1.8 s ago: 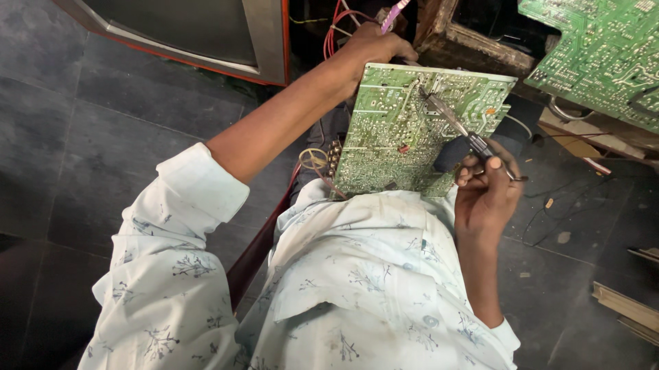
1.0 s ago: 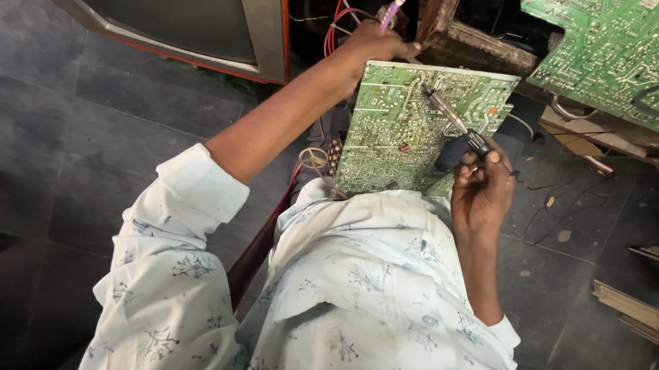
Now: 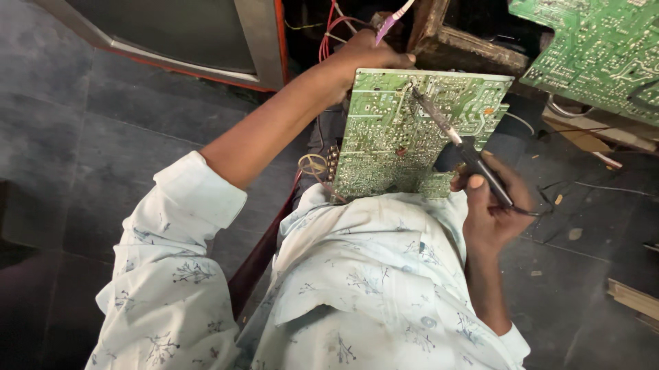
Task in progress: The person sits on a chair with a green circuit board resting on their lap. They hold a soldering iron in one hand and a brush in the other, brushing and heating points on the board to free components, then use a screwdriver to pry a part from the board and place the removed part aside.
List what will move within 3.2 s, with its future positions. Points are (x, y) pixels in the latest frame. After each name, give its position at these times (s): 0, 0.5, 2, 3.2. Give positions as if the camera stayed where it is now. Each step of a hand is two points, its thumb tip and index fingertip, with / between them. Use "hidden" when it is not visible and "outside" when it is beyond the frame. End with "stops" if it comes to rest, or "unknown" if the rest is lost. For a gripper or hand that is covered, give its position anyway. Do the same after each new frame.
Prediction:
purple and white toothbrush: (391, 21) (391, 21) (378, 13) (360, 7)
small aluminium heat sink: hidden hidden (403, 63) (387, 60)
left hand: (412, 62)/(401, 77) (408, 61)/(395, 77) (399, 49)/(385, 65) (378, 47)/(381, 62)
right hand: (476, 176)/(487, 157) (471, 179)/(480, 161) (468, 175)/(477, 159) (465, 168)/(471, 149)

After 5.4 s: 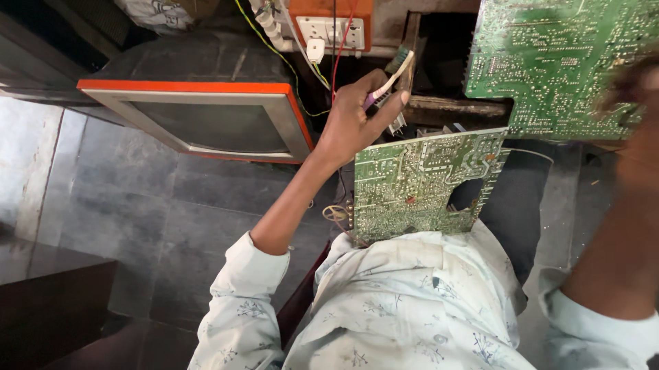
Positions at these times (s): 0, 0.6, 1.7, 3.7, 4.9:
purple and white toothbrush: (389, 82) (502, 56) hidden hidden hidden
small aluminium heat sink: (395, 119) (387, 105) (407, 112) (389, 174) (382, 197)
left hand: (404, 96)/(391, 99) (398, 96)/(385, 100) (402, 126)/(412, 111) (391, 146)/(399, 169) (378, 178)/(384, 201)

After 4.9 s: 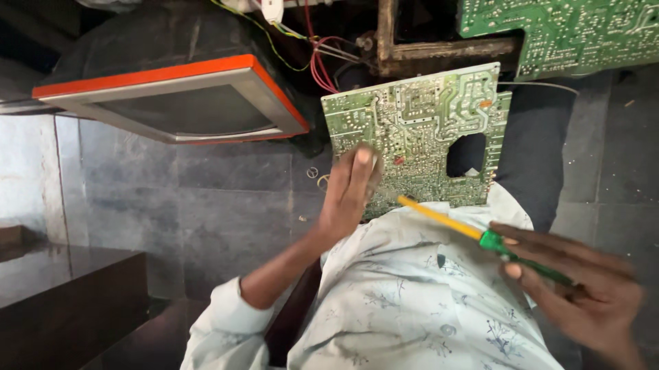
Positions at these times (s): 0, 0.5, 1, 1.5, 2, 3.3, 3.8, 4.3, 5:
yellow and green screwdriver: (474, 233) (451, 275) (462, 246) (458, 257) (461, 256) (457, 223) (467, 212) (472, 201) outside
small aluminium heat sink: (375, 170) (363, 222) (381, 200) (380, 181) (379, 176) (370, 165) (362, 156) (358, 149) (380, 146)
left hand: (367, 150)/(379, 173) (358, 224)/(368, 224) (385, 207)/(387, 209) (362, 171)/(387, 186) (362, 156)/(391, 176) (395, 161)/(385, 164) (384, 154)/(380, 152) (375, 151)/(379, 149) (400, 163)/(397, 142)
right hand: (514, 265)/(514, 238) (477, 288)/(461, 276) (481, 268)/(470, 230) (489, 278)/(466, 259) (493, 281)/(473, 259) (476, 250)/(486, 225) (539, 223)/(542, 199) (520, 225)/(529, 202) outside

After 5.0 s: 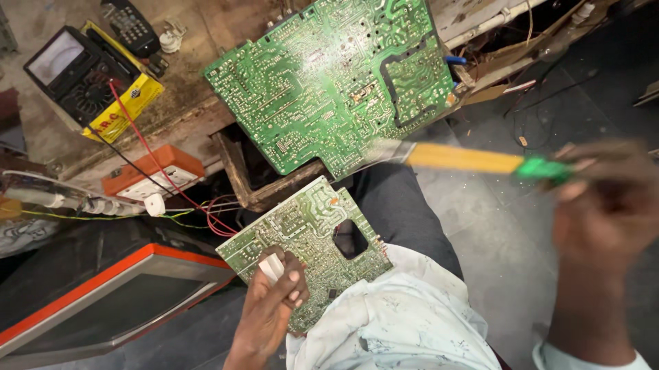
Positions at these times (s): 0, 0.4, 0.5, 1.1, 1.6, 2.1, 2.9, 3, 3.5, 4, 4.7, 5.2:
yellow and green screwdriver: (494, 162) outside hidden hidden hidden hidden hidden hidden hidden hidden hidden hidden
small aluminium heat sink: (272, 269) (282, 265) (286, 270) (300, 268) (312, 277) (316, 275) (321, 277) (321, 278) (323, 280) (320, 282) (318, 282) (319, 275)
left hand: (295, 274)/(286, 259) (294, 266)/(294, 255) (284, 262)/(294, 254) (283, 252)/(311, 250) (299, 255)/(320, 247) (301, 254)/(322, 247) (308, 254)/(327, 251) (308, 255)/(329, 251) (310, 257)/(332, 248) (308, 259)/(329, 253) (309, 259)/(326, 259) (301, 256)/(323, 257)
right hand: (561, 184)/(572, 173) (525, 9)/(534, 1) outside (358, 241)/(346, 236) (327, 277)/(317, 271) (346, 276)/(322, 266) (353, 277)/(326, 267) (346, 280)/(325, 268) (354, 283)/(327, 273) (335, 285)/(324, 274) (332, 283)/(322, 273) (339, 290)/(327, 269)

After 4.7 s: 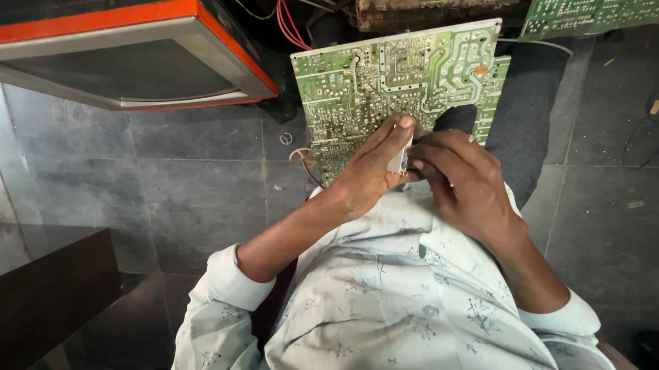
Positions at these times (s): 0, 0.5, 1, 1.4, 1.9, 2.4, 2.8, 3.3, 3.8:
small aluminium heat sink: (398, 156) (402, 148) (398, 150) (381, 127) outside outside hidden hidden hidden
small electronic component with screw: hidden (419, 156) (433, 150) (474, 135) (445, 139) (429, 144) (424, 144) stops
left hand: (403, 125)/(417, 134) (393, 114)/(414, 129) (401, 114)/(428, 123) (389, 97)/(401, 91) outside outside outside outside outside
right hand: (417, 166)/(414, 150) (418, 177)/(421, 147) (440, 164)/(439, 141) (472, 146)/(478, 119) (446, 154)/(444, 130) (431, 161)/(428, 138) (427, 158)/(422, 137) stops

